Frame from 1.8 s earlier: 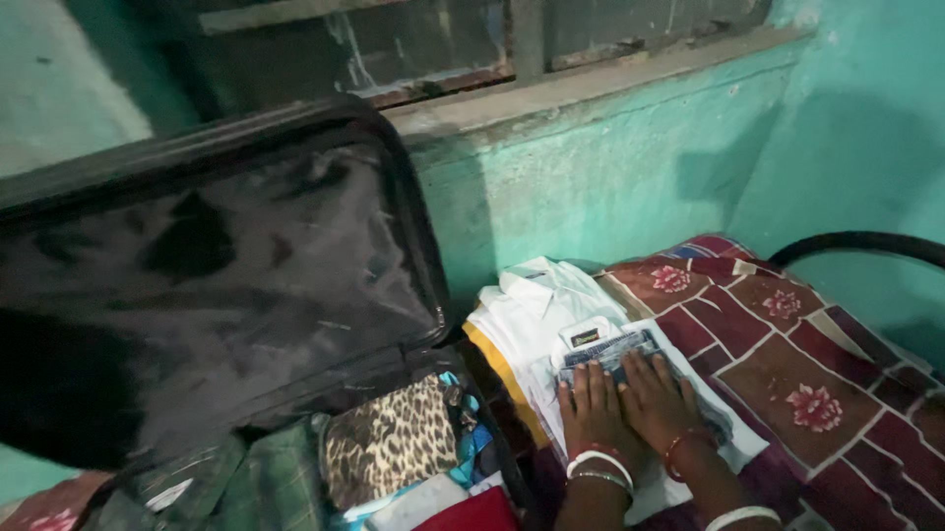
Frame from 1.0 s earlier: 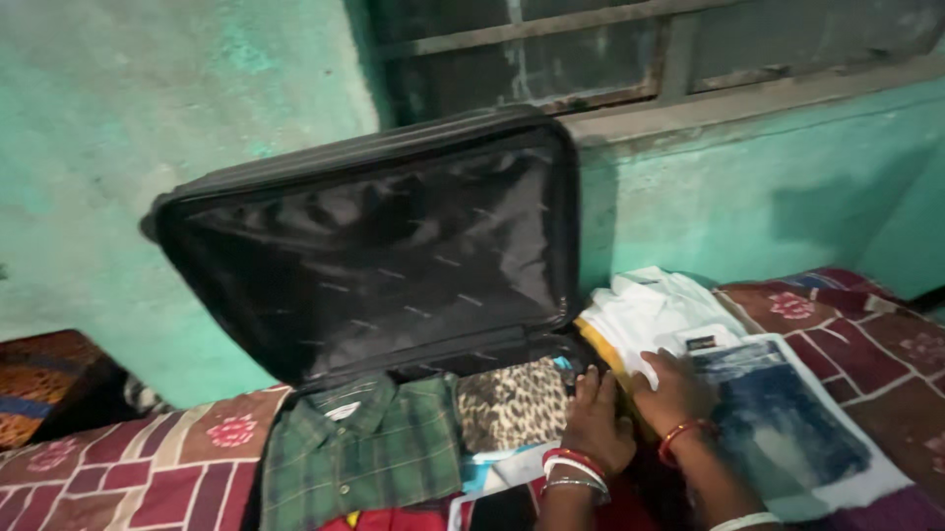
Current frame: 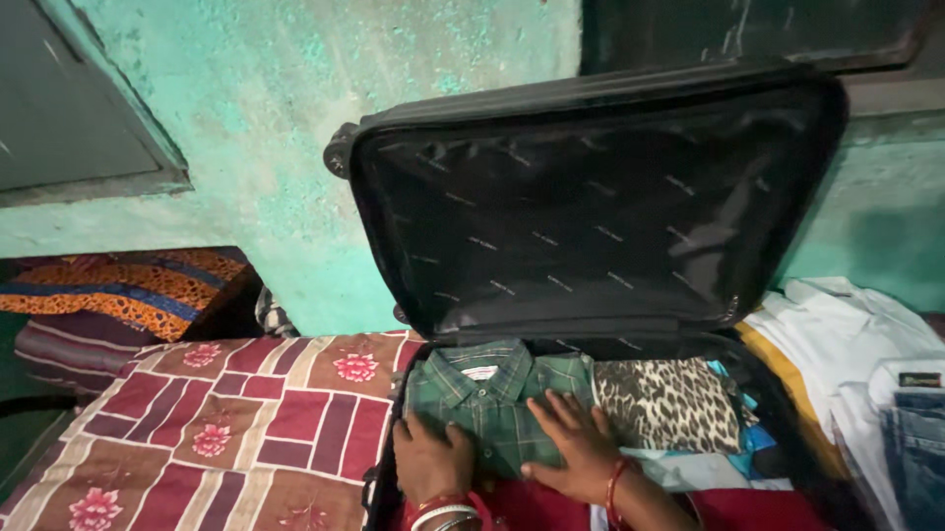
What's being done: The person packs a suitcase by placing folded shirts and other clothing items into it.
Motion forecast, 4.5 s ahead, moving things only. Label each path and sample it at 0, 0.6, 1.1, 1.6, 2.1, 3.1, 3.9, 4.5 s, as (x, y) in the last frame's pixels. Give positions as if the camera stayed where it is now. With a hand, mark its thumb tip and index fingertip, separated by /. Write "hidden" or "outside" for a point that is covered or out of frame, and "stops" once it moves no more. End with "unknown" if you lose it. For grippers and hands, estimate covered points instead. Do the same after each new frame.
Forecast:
green plaid shirt: (499, 410) (493, 411) (545, 396) (648, 439) (647, 438) (645, 399) (640, 436) (645, 446)
left hand: (452, 425)/(405, 412) (434, 415)/(430, 419) (548, 426)/(542, 360) (591, 379)/(553, 374) (583, 354)/(563, 367) (549, 376)/(573, 341) (507, 425)/(518, 396) (640, 438)/(568, 387)
right hand: (531, 472)/(535, 405) (528, 466)/(535, 399) (607, 334)/(570, 361) (700, 380)/(662, 397) (706, 359)/(657, 362) (726, 365)/(701, 336) (768, 414)/(747, 419) (723, 375)/(740, 343)

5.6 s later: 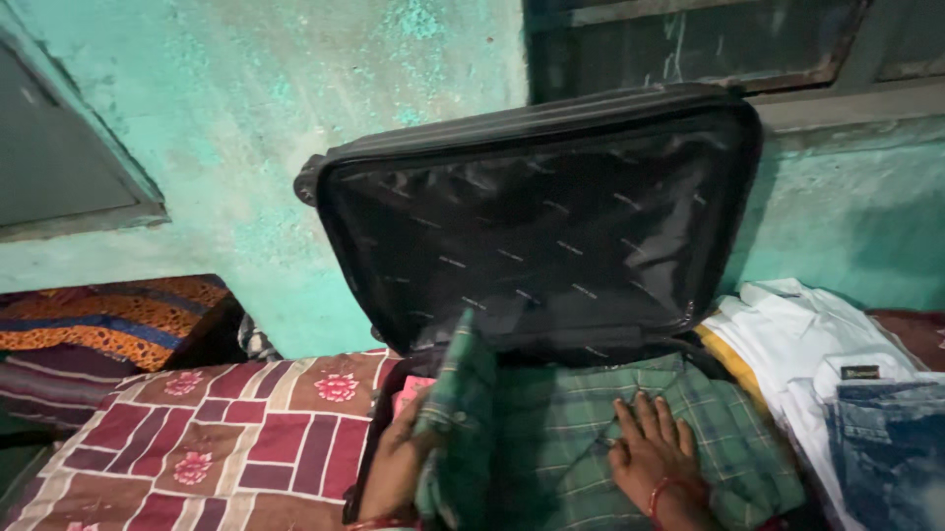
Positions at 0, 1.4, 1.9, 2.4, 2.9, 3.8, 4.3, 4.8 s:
green plaid shirt: (591, 442) (565, 448) (573, 445) (581, 444) (576, 450) (529, 447) (497, 443) (494, 449)
left hand: (435, 436)/(433, 391) (482, 473)/(427, 420) (478, 472)/(428, 418) (465, 465)/(434, 414) (440, 450)/(425, 411) (328, 444)/(332, 416) (297, 450)/(301, 431) (294, 454)/(302, 437)
right hand: (619, 441)/(621, 398) (603, 434)/(621, 389) (486, 473)/(483, 429) (485, 469)/(486, 427) (487, 467)/(485, 420) (413, 456)/(428, 415) (409, 422)/(414, 397) (321, 460)/(331, 418)

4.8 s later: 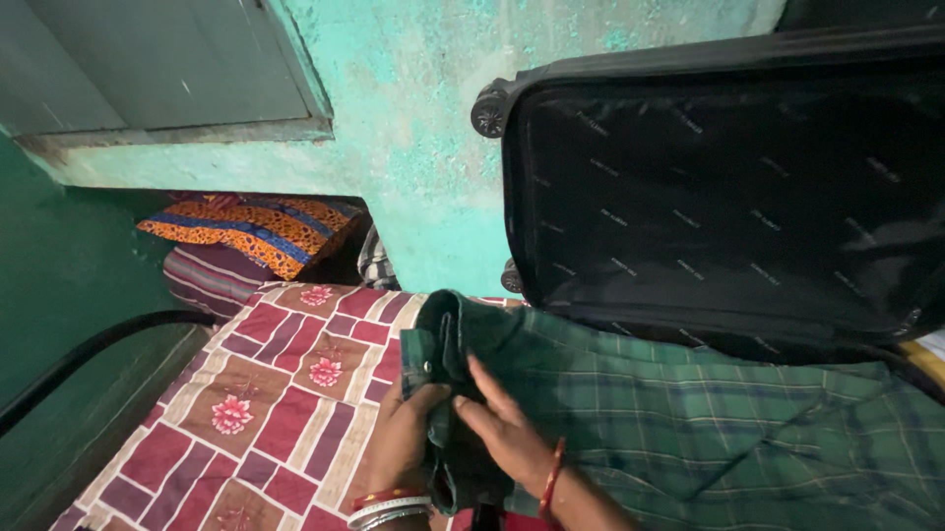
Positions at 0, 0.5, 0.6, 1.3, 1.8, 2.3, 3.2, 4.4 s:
green plaid shirt: (657, 428) (662, 424) (663, 424) (699, 433) (707, 441) (719, 441) (727, 445) (774, 445)
left hand: (438, 390)/(444, 374) (443, 383)/(446, 369) (435, 384)/(436, 370) (501, 381)/(487, 337) (578, 404)/(549, 356) (606, 422)/(558, 367) (507, 401)/(470, 378) (707, 412)/(654, 389)
right hand: (463, 401)/(466, 359) (470, 388)/(463, 364) (481, 382)/(479, 359) (516, 351)/(476, 365) (591, 361)/(543, 365) (601, 368)/(573, 373) (555, 470)/(568, 408) (699, 373)/(670, 402)

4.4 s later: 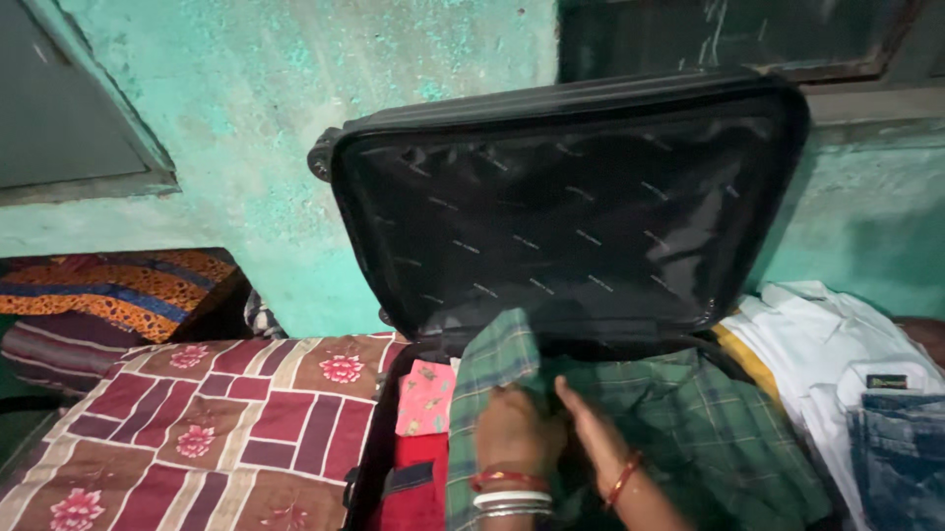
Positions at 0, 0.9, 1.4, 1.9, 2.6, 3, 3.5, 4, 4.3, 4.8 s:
green plaid shirt: (620, 435) (637, 441) (634, 445) (631, 441) (679, 437) (673, 428) (689, 437) stops
left hand: (556, 415)/(514, 400) (494, 417)/(466, 422) (504, 429)/(470, 425) (508, 420)/(493, 421) (589, 361)/(612, 392) (615, 387)/(614, 392) (637, 431)/(615, 419) (646, 442)/(613, 426) (619, 402)/(625, 421) (608, 376)/(654, 378)
right hand: (560, 380)/(547, 410) (580, 406)/(592, 365) (534, 454)/(538, 406) (537, 446)/(540, 405) (619, 374)/(610, 359) (697, 395)/(680, 380) (728, 408)/(747, 372) (666, 423)/(667, 383) (670, 416)/(670, 387) (671, 360)/(672, 385)

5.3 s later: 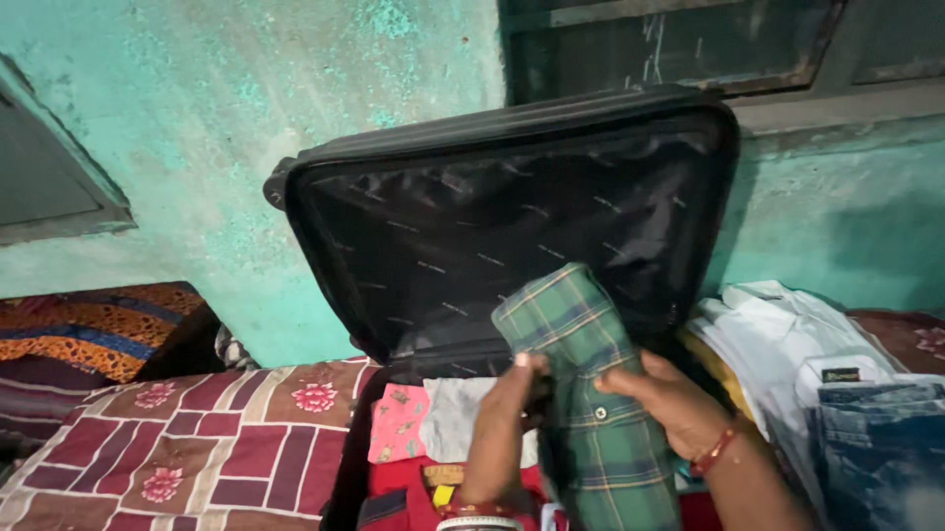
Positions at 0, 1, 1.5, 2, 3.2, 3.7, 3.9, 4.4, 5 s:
green plaid shirt: (594, 406) (496, 420) (496, 431) (502, 431) (532, 469) stops
left hand: (513, 367)/(545, 369) (330, 480)/(393, 418) (448, 442)/(435, 411) (436, 465)/(433, 424) (483, 434)/(452, 407) (481, 434)/(452, 406) (482, 434)/(452, 407) (485, 435)/(454, 406) (444, 456)/(420, 459)
right hand: (605, 376)/(587, 366) (555, 417)/(533, 405) (567, 389)/(578, 411) (573, 386)/(593, 376) (510, 442)/(512, 406) (557, 409)/(579, 378) (587, 398)/(612, 368) (508, 434)/(514, 397) (506, 433)/(512, 398)

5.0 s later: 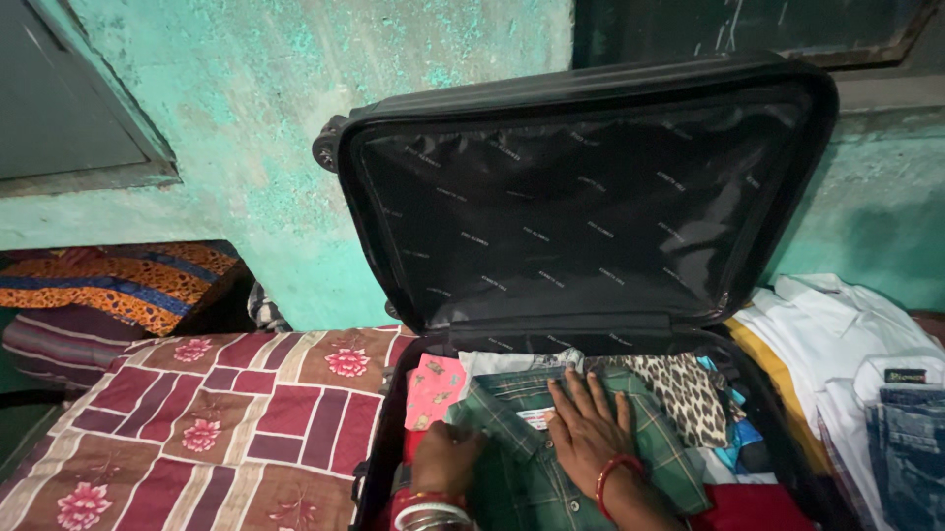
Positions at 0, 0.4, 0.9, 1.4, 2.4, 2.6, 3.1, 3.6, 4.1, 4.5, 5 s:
green plaid shirt: (569, 454) (571, 453) (573, 450) (573, 445) (574, 451) (576, 451) (573, 437) (576, 449) (573, 445) (572, 434) (616, 385)
left hand: (482, 434)/(456, 435) (471, 421)/(460, 419) (528, 406)/(495, 371) (535, 417)/(497, 383) (479, 427)/(451, 415) (479, 434)/(444, 418) (469, 421)/(474, 406) (471, 423)/(445, 395) (476, 418)/(473, 408) (481, 430)/(483, 397) (471, 396)/(460, 375)
right hand: (550, 415)/(555, 380) (553, 415)/(557, 382) (555, 415)/(554, 377) (591, 391)/(602, 361) (625, 407)/(631, 378) (627, 412)/(636, 373) (635, 379)/(625, 374) (622, 395)/(632, 378) (616, 392)/(620, 394) (628, 382)/(614, 376) (649, 329)/(633, 309)

